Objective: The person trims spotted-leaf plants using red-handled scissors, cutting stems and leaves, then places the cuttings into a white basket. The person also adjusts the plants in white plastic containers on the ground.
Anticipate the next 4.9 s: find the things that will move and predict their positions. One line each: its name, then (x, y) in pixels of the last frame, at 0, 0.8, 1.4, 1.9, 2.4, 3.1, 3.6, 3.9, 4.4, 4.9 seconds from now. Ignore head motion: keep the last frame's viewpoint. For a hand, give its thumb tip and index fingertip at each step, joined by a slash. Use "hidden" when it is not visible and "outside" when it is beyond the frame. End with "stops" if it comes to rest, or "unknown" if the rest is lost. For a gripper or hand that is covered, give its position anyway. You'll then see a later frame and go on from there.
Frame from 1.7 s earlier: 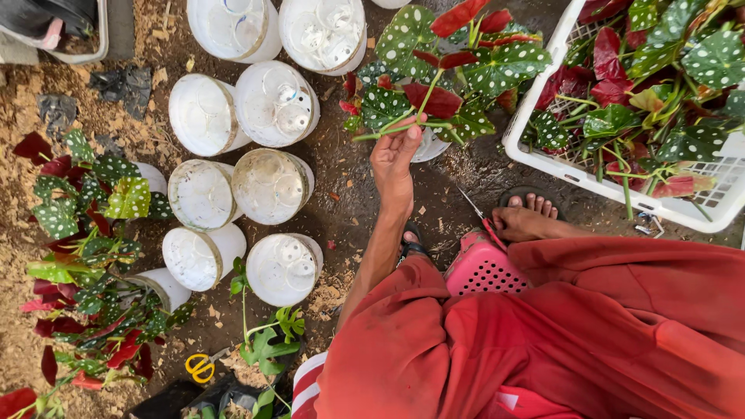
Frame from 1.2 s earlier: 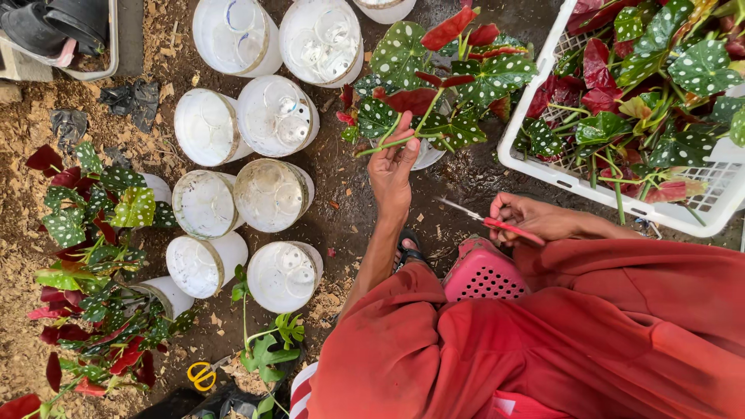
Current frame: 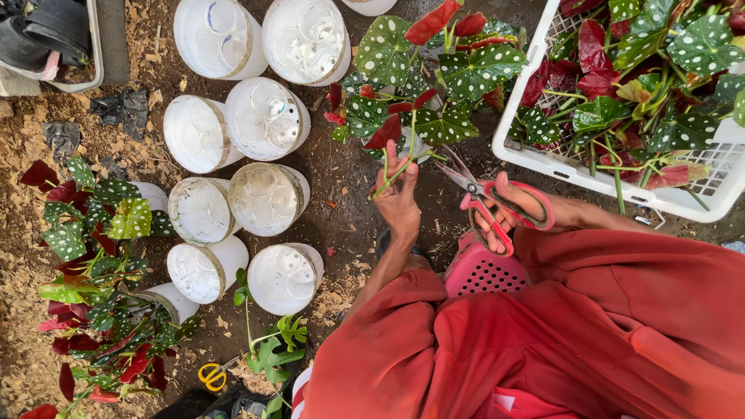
red-handled scissors: (484, 196) (486, 200) (491, 215) (496, 212) (515, 139) stops
small spotted begonia cutting: (407, 142) (426, 152) (433, 170) (436, 174) (426, 139) (413, 155) (420, 169) (442, 187) (431, 180) (444, 187)
left hand: (412, 169)/(409, 160) (433, 177)/(429, 167) (444, 193)/(442, 187) (440, 197)/(438, 190) (411, 166)/(412, 157) (394, 164)/(401, 157) (406, 169)/(414, 166) (438, 188)/(441, 182) (427, 178)/(428, 171) (422, 171)/(430, 156)
right hand: (504, 169)/(464, 208) (491, 183)/(474, 221) (484, 197)/(480, 228) (491, 225)/(493, 214) (514, 165)/(526, 128) (495, 153)/(501, 147) (448, 156)/(433, 120) (449, 185)/(435, 138) (444, 162)/(430, 150) (459, 171)/(452, 171)

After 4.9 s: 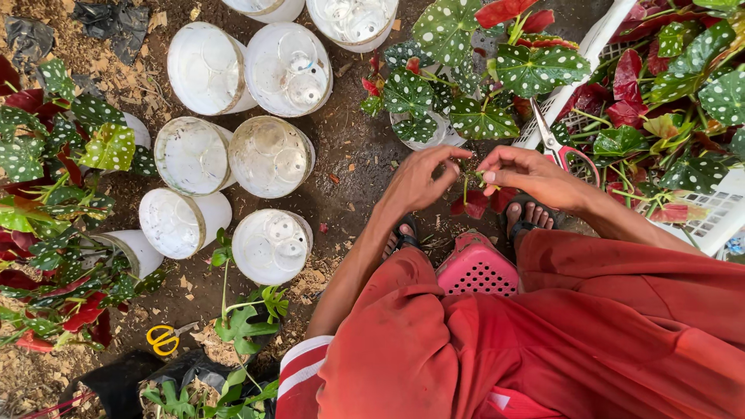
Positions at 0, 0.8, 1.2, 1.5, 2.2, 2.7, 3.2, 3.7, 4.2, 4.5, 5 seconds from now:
small spotted begonia cutting: (471, 190) (478, 142) (462, 125) (456, 110) (470, 90) (483, 89) (489, 94) (483, 103) (475, 102) (478, 109) (463, 117)
left hand: (453, 169)/(464, 155) (434, 110)/(465, 86) (440, 116)/(444, 98) (470, 158)/(451, 143) (453, 142)/(418, 93) (427, 104)/(438, 69) (444, 124)/(429, 78) (432, 112)/(436, 84) (447, 133)/(436, 79) (422, 130)/(417, 104) (416, 131)/(413, 109)
right hand: (492, 176)/(482, 175) (470, 123)/(475, 128) (454, 101)/(468, 93) (454, 90)/(457, 84) (476, 77)/(478, 75) (479, 99)/(485, 103) (492, 103)/(493, 107) (464, 131)/(477, 132) (462, 127)/(476, 123) (473, 142)/(480, 134) (469, 165)/(453, 151)

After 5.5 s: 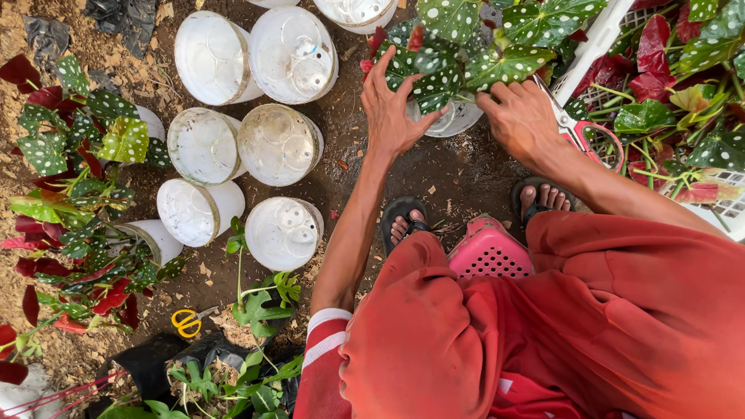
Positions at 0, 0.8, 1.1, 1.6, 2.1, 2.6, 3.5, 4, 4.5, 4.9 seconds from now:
small spotted begonia cutting: (483, 76) (469, 67) (464, 67) (466, 66) (467, 87) (467, 87) (467, 87) (467, 87) (467, 87) hidden
left hand: (441, 110)/(419, 84) (419, 118)/(419, 82) (419, 111)/(424, 94) (428, 108)/(427, 88) (443, 111)/(436, 81) (427, 87)/(414, 66) (464, 84)/(455, 60) (486, 84)/(477, 58) (526, 82)/(520, 55) (685, 86)/(700, 49)
right hand: (490, 109)/(478, 95) (484, 101)/(469, 97) (480, 108)/(469, 107) (476, 115)/(471, 105) (636, 71)/(632, 75) (609, 116)/(606, 115) outside outside outside outside

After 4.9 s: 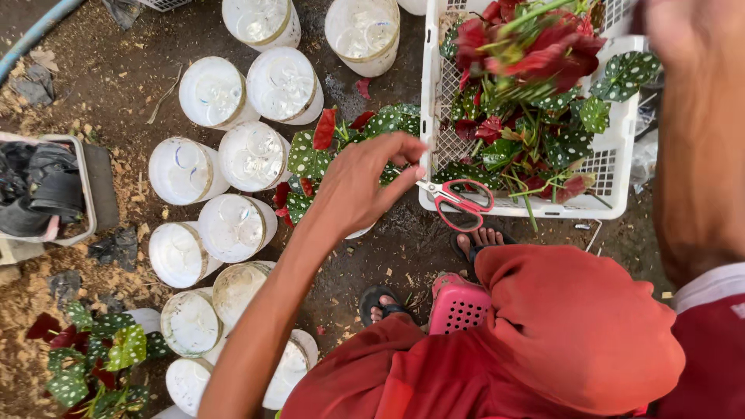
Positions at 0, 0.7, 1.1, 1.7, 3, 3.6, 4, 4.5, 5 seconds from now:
red-handled scissors: (443, 193) (443, 193) (443, 193) (443, 193) (443, 193) (470, 211) (492, 202) (487, 195) (484, 189)
branching spotted begonia cutting: (530, 41) (411, 110) (485, 120) (503, 49) (419, 112) (380, 125) (373, 130) (373, 139) (377, 144)
left hand: (417, 176)/(415, 153) (395, 86)/(410, 70) (433, 129)/(441, 123) (474, 124)/(458, 92) (440, 140)/(438, 135) (418, 147)/(413, 137) (418, 139)/(413, 134) (421, 148)/(416, 143) (432, 153)/(428, 147)
right hand: (641, 20)/(639, 14) (490, 101)/(491, 106) (520, 94)/(503, 98) (470, 125)/(484, 107) (494, 174)/(487, 170) (487, 227)/(483, 209) (514, 222)/(484, 224) (506, 209)/(484, 217) (486, 204)/(484, 219)

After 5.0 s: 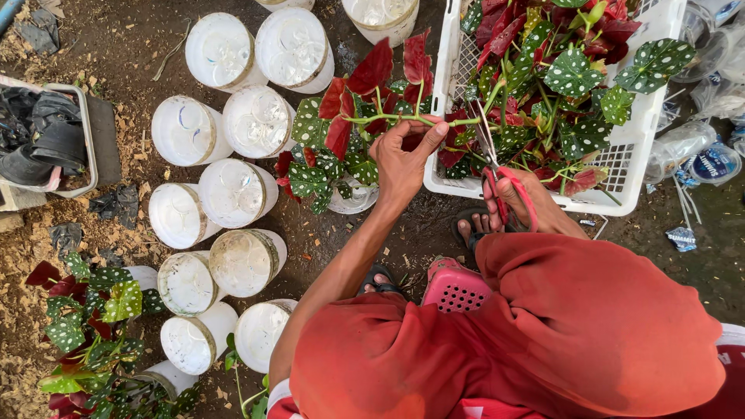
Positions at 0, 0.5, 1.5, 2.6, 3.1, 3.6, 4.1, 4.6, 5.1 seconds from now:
red-handled scissors: (495, 170) (513, 163) (438, 217) (454, 210) (460, 183) (475, 176) stops
branching spotted begonia cutting: (387, 114) (368, 107) (344, 186) (333, 240) (326, 211) (313, 191) (335, 196) (322, 190) (300, 174)
left hand: (443, 126)/(440, 121) (427, 118)/(424, 102) (350, 208)/(350, 198) (367, 241)/(358, 226) (360, 222)/(355, 209) (360, 210)/(352, 199) (367, 218)/(363, 202) (361, 195)/(339, 168) (362, 197)/(349, 194)
right hand: (494, 185)/(491, 201) (513, 178)/(497, 182) (433, 234)/(447, 234) (452, 227)/(466, 214) (464, 200)/(481, 183) (401, 177)/(401, 162) (379, 187)/(378, 180) (363, 195)/(366, 189) (345, 170)/(349, 166)

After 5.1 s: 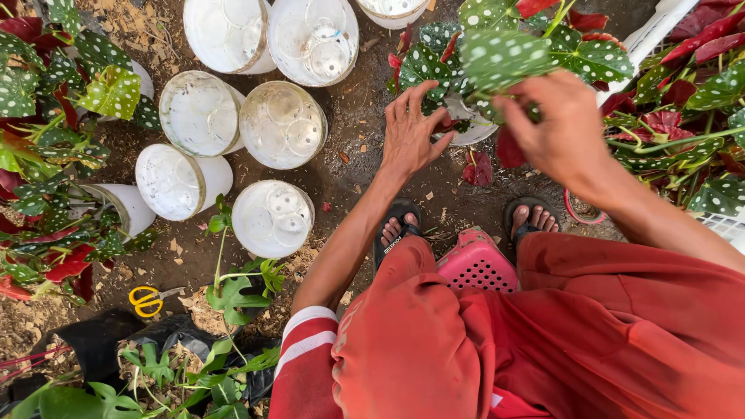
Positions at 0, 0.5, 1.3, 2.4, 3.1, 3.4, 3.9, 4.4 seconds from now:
red-handled scissors: (582, 204) (582, 204) (582, 204) (582, 204) (582, 204) (582, 204) (595, 170) (646, 181)
branching spotted begonia cutting: (504, 79) (495, 72) (470, 105) (528, 131) stops
long green stem with one red leaf: (681, 141) (681, 141) (681, 141) (680, 126) outside (715, 115) (655, 97) (636, 96)
left hand: (452, 135)/(441, 123) (439, 134)/(437, 125) (432, 97)/(441, 92) (389, 123)/(401, 69) (631, 117)/(644, 95) (703, 138)/(694, 106) (637, 131)/(637, 105) (612, 126)/(596, 121)
right hand: (502, 101)/(510, 98) (487, 95)/(498, 96) (470, 138)/(478, 134) (651, 115)/(657, 116) outside (721, 140)/outside (589, 201)/(610, 176) (624, 207)/(658, 175)

